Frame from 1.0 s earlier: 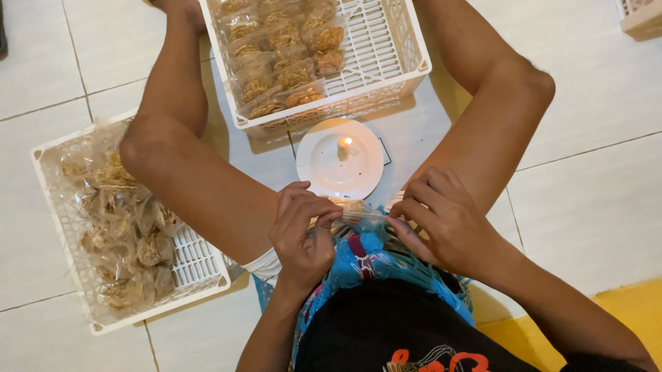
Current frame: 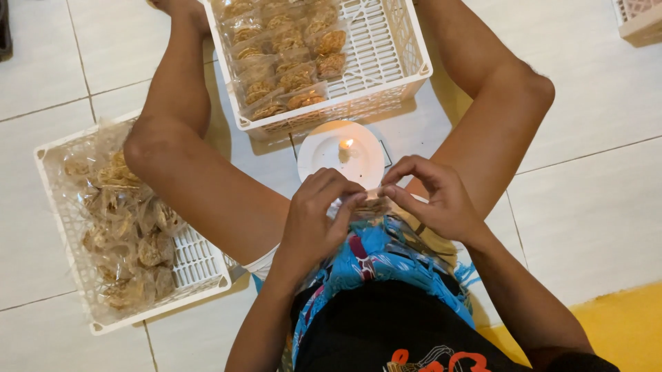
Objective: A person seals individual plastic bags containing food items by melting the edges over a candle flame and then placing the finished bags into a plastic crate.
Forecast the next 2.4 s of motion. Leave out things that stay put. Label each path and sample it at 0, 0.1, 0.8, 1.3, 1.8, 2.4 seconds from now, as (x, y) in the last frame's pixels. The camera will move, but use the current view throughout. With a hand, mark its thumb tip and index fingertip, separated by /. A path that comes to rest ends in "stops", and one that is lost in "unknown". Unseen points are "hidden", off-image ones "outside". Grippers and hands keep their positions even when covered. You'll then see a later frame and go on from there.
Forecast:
small clear plastic bag of snacks: (370, 207) (364, 196) (361, 190) (353, 183) (350, 181) (351, 192)
left hand: (363, 195)/(365, 195) (358, 181)/(360, 183) (349, 165)/(348, 167) (340, 158)/(340, 161) (334, 157)/(336, 160) (338, 174)/(338, 175)
right hand: (387, 192)/(385, 182) (376, 184)/(373, 176) (370, 159)/(367, 163) (357, 151)/(357, 158) (355, 150)/(353, 155) (354, 163)/(353, 167)

